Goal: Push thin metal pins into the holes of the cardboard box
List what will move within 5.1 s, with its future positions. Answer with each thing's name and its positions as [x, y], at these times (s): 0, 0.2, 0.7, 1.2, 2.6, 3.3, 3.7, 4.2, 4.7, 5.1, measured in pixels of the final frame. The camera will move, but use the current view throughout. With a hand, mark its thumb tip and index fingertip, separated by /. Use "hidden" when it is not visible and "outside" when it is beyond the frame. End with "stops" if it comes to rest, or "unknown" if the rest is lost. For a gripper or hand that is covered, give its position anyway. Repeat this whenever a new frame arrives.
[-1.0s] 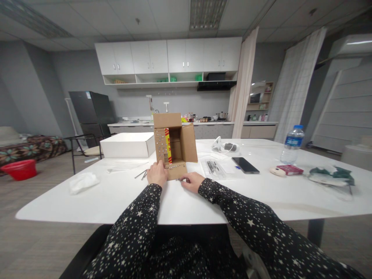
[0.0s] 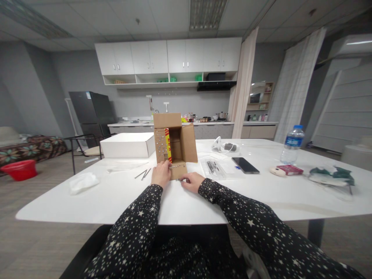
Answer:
thin metal pin: hidden hidden hidden hidden [176, 162] [179, 165] [181, 172] [180, 174] [180, 174] hidden
left hand: [168, 169]/[171, 167] [168, 169]/[171, 166] [169, 168]/[172, 166] [170, 168]/[171, 166] [176, 161]/[176, 162] [181, 166]/[181, 167] [181, 172]/[182, 173] [180, 176]/[182, 176] [179, 174]/[181, 175] [174, 169]/[173, 166]

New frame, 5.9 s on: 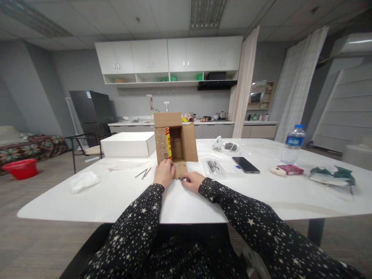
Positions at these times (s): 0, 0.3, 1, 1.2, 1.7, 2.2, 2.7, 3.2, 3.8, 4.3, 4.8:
thin metal pin: hidden hidden [173, 161] [179, 164] [181, 171] [181, 173] hidden hidden hidden hidden hidden
left hand: [173, 166]/[173, 166] [173, 166]/[173, 165] [175, 163]/[174, 162] [179, 167]/[179, 167] [181, 173]/[182, 173] [181, 174]/[182, 174] [179, 172]/[180, 172] [176, 169]/[176, 167] [172, 166]/[172, 166] stops

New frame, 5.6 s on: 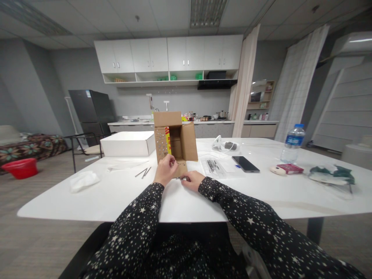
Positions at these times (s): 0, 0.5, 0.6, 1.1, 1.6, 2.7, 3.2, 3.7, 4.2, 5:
thin metal pin: [174, 160] [181, 170] [181, 170] [181, 172] hidden hidden hidden hidden hidden hidden
left hand: [176, 162]/[175, 162] [180, 172]/[181, 171] [180, 172]/[181, 172] [180, 174]/[182, 174] [175, 168]/[176, 166] stops

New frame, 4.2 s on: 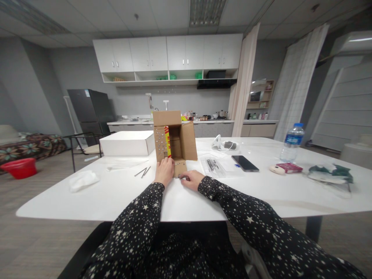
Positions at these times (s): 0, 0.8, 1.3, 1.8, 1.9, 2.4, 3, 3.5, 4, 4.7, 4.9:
thin metal pin: hidden hidden [172, 159] [177, 163] [178, 165] [180, 171] hidden hidden hidden hidden hidden
left hand: [173, 164]/[174, 164] [174, 165]/[174, 164] [173, 162]/[173, 160] [177, 165]/[177, 163] [178, 167]/[179, 165] [179, 172]/[180, 171] [175, 169]/[176, 168] [174, 166]/[175, 164] [175, 164]/[176, 164] stops

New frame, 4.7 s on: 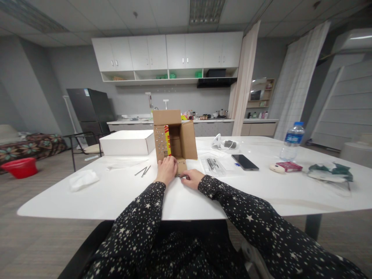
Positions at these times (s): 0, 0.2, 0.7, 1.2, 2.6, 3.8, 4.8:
thin metal pin: hidden hidden [175, 159] [180, 165] hidden hidden hidden
left hand: [176, 164]/[176, 163] [176, 163]/[176, 162] [176, 160]/[175, 159] [179, 168]/[182, 167] [173, 168]/[176, 168] [173, 172]/[175, 172] [176, 170]/[179, 170]

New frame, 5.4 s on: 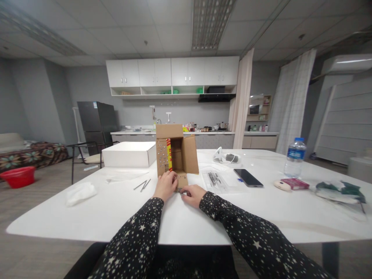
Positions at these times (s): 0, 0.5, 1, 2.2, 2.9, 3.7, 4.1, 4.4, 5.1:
thin metal pin: hidden hidden hidden [177, 172] [180, 182] [169, 171] [163, 170] stops
left hand: [176, 179]/[177, 177] [179, 177]/[179, 178] [178, 176]/[178, 177] [177, 173]/[177, 173] [179, 183]/[181, 183] [169, 173]/[170, 172] [162, 171]/[163, 170] stops

